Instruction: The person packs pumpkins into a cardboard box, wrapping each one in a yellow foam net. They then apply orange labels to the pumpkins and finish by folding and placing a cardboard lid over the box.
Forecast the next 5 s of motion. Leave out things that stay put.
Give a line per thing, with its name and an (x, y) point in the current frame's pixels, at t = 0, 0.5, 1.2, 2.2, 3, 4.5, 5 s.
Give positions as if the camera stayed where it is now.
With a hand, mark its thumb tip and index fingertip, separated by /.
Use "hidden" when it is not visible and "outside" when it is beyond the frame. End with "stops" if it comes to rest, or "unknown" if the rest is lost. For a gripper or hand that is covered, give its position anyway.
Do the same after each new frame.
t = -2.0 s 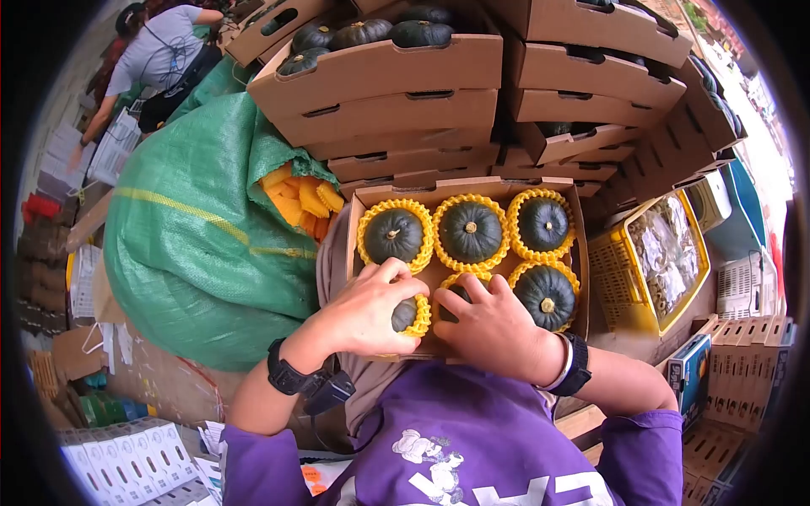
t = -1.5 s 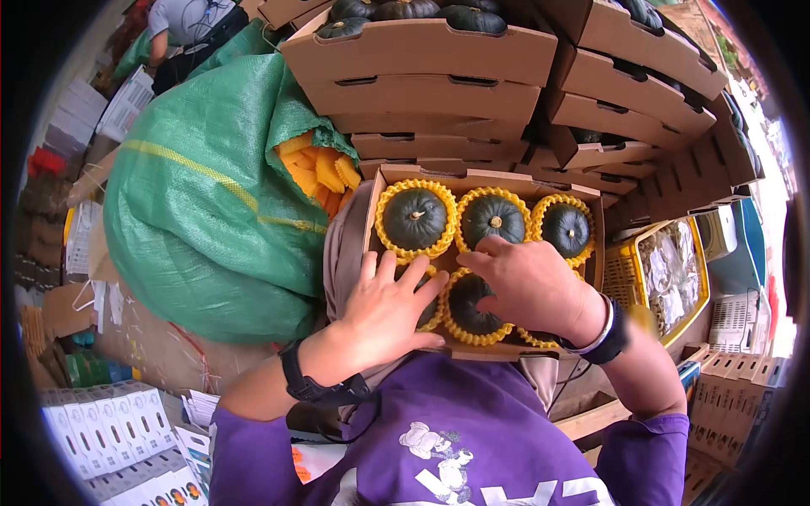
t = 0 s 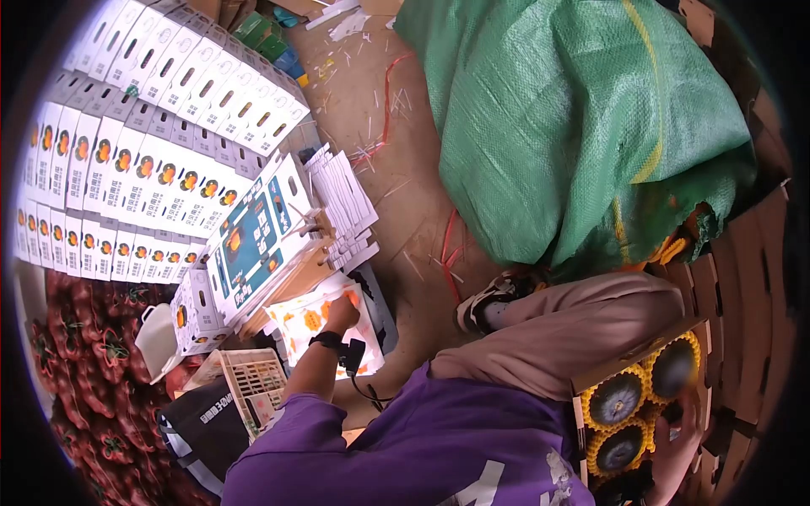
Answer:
white backing sheet with three labels: (316, 316) (720, 353) hidden (717, 293) hidden hidden (718, 460)
orange label sticker: hidden (686, 277) (711, 398) (691, 375) (678, 375) stops
orange label sticker: hidden (625, 411) (556, 412) (567, 335) hidden (677, 427) (677, 427)
orange label sticker: hidden (656, 345) (633, 405) (618, 284) hidden (687, 397) (647, 435)
cardboard box of wrapped pumpkins: (643, 417) (649, 434) stops
left hand: (356, 307)/(350, 305) (614, 456)/(620, 453) (691, 389)/(656, 403) (642, 248)/(645, 241) (705, 429)/(743, 344) (692, 441)/(737, 365) (649, 454)/(697, 456)
right hand: (668, 425)/(690, 387) (699, 493)/(723, 399) (671, 423)/(734, 398) (665, 394)/(676, 390) (666, 426)/(703, 407) (655, 450)/(688, 435) (655, 476)/(666, 465)

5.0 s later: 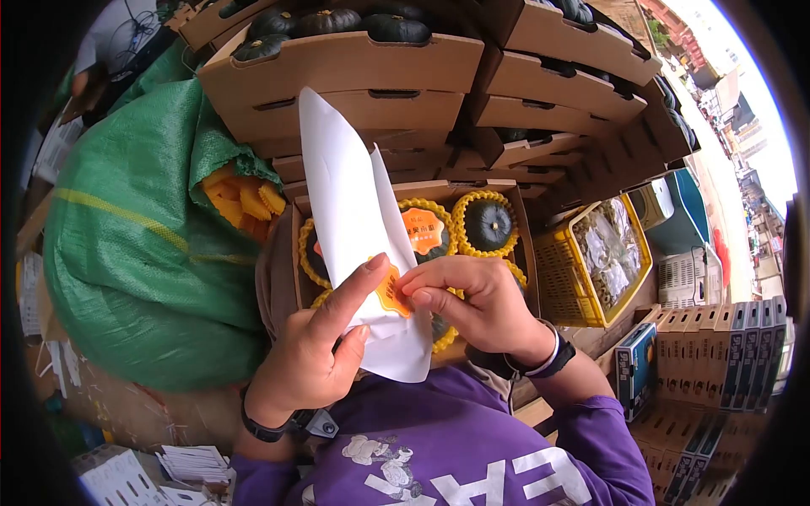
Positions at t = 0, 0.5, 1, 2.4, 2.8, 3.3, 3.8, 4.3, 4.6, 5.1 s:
white backing sheet with three labels: (361, 240) (316, 253) (255, 414) (156, 421) stops
full sheet of orange labels: hidden hidden hidden outside outside outside outside (148, 445) (213, 282) (154, 342)
orange label sticker: (394, 291) (477, 216) (498, 218) (497, 230) stops
cardboard box of wrapped pumpkins: (415, 268) (415, 268) (415, 268) (383, 301) (371, 323) (379, 317) (386, 311) (411, 291) stops
left hand: (360, 332)/(377, 261) (277, 350)/(254, 262) (262, 447)/(261, 446) (483, 355)/(463, 308) (269, 493)/(266, 502) (296, 473)/(290, 489) (277, 484)/(287, 490) (223, 416)/(214, 420) (334, 414)/(290, 384) (189, 452)/(194, 435)
right hand: (417, 306)/(410, 287) (502, 209)/(496, 217) (500, 235)/(502, 233) (441, 182)/(437, 163) (425, 252)/(424, 244) (407, 259)/(405, 250) (433, 293)/(432, 283) (331, 403)/(311, 319) (351, 316)/(360, 242) (308, 334)/(298, 260)

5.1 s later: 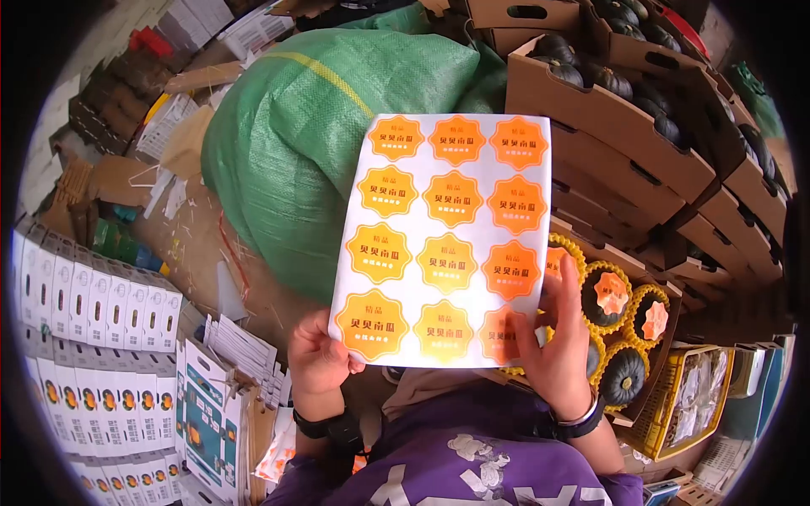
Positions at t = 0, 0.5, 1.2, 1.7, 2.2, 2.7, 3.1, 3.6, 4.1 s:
full sheet of orange labels: (445, 238) (514, 312) (426, 317) (535, 316) (503, 285) (476, 312) (500, 304) (559, 261) (495, 242)
orange label sticker: hidden hidden hidden hidden (594, 350) (585, 357) (574, 357) (582, 355) (582, 355)
left hand: (331, 349)/(342, 337) (500, 412)/(496, 390) (399, 357)/(380, 348) (496, 385)/(487, 386) (413, 324)/(404, 324) (430, 313)/(419, 314) (450, 334)/(433, 326) (549, 340)/(536, 352) (507, 320)/(466, 275)
right hand: (520, 316)/(564, 257) (507, 407)/(497, 378) (521, 365)/(522, 347) (515, 379)/(524, 346) (610, 378)/(613, 377) (594, 386)/(599, 385) (569, 383)/(570, 354) (554, 364)/(585, 315) (559, 371)/(568, 346)

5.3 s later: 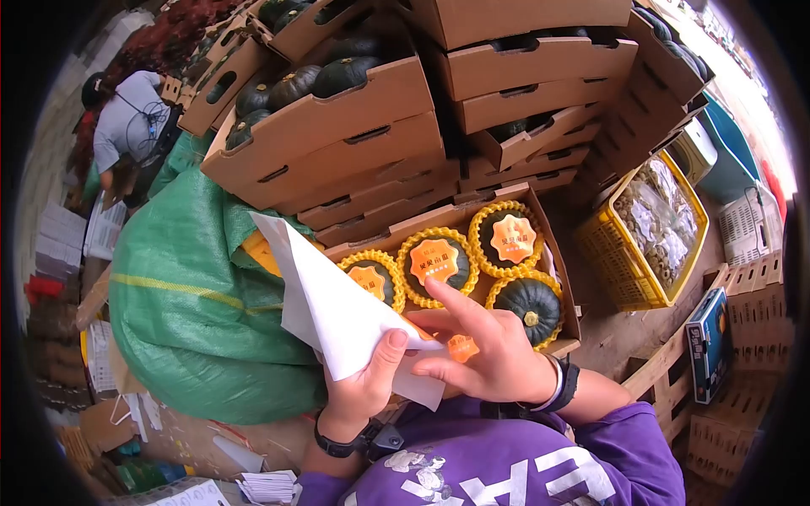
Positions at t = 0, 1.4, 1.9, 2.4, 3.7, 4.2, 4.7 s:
full sheet of orange labels: (339, 304) (237, 410) (315, 434) stops
orange label sticker: (462, 347) hidden hidden hidden (545, 331) stops
cardboard box of wrapped pumpkins: (456, 285) (431, 304) (437, 299) (417, 298) (439, 299) (545, 338) (545, 338)
left hand: (395, 331)/(369, 295) (256, 479)/(250, 466) (355, 442)/(369, 434) outside unknown
right hand: (420, 358)/(422, 300) (512, 319)/(490, 293) (501, 277)/(485, 230) (496, 299)/(489, 244) (537, 229)/(526, 185) (661, 239)/(682, 221) (605, 368)/(638, 350)

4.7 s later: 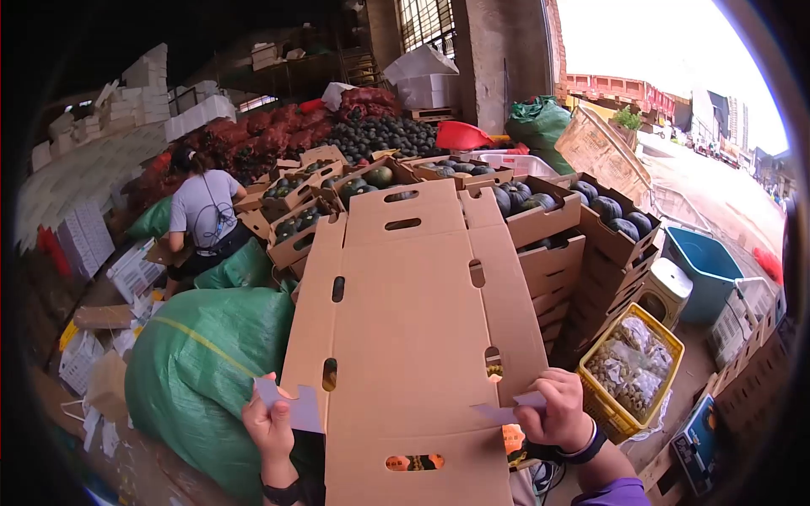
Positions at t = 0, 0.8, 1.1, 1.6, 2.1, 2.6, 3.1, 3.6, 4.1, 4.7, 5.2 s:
teal printed cardboard lid: (408, 342) (388, 353) (410, 348) (355, 353) (396, 375) (458, 402) (479, 403) (520, 413) (492, 419) (445, 437) (464, 389)
left hand: (287, 404)/(288, 405) (352, 459)/(326, 443) (371, 457)/(374, 438) outside/(366, 501) unknown
right hand: (510, 408)/(534, 404) (440, 477)/(434, 456) (439, 465)/(421, 436) (462, 477)/(464, 436) unknown

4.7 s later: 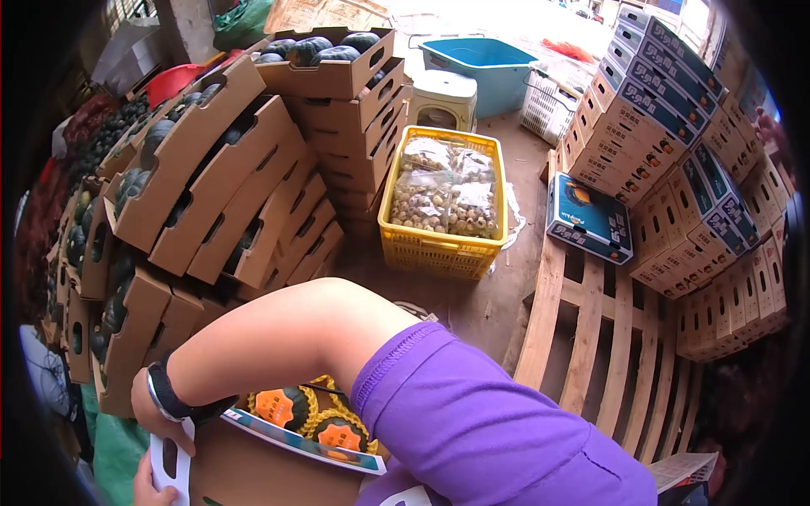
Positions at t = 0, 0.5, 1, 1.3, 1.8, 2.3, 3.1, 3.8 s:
teal printed cardboard lid: (266, 468) (204, 442) (153, 270) (158, 394) (231, 421) (307, 401) (277, 399) (287, 382)
cardboard box of wrapped pumpkins: (316, 405) (316, 405) (316, 405) (316, 405) (316, 405) (316, 405) (303, 366) (299, 383)
right hand: (199, 452)/(177, 424) (154, 329)/(147, 315) (310, 453)/(294, 455) (355, 484)/(353, 487) (251, 352)/(264, 372) (324, 335)/(311, 285) (280, 333)/(260, 292) (343, 371)/(355, 364)

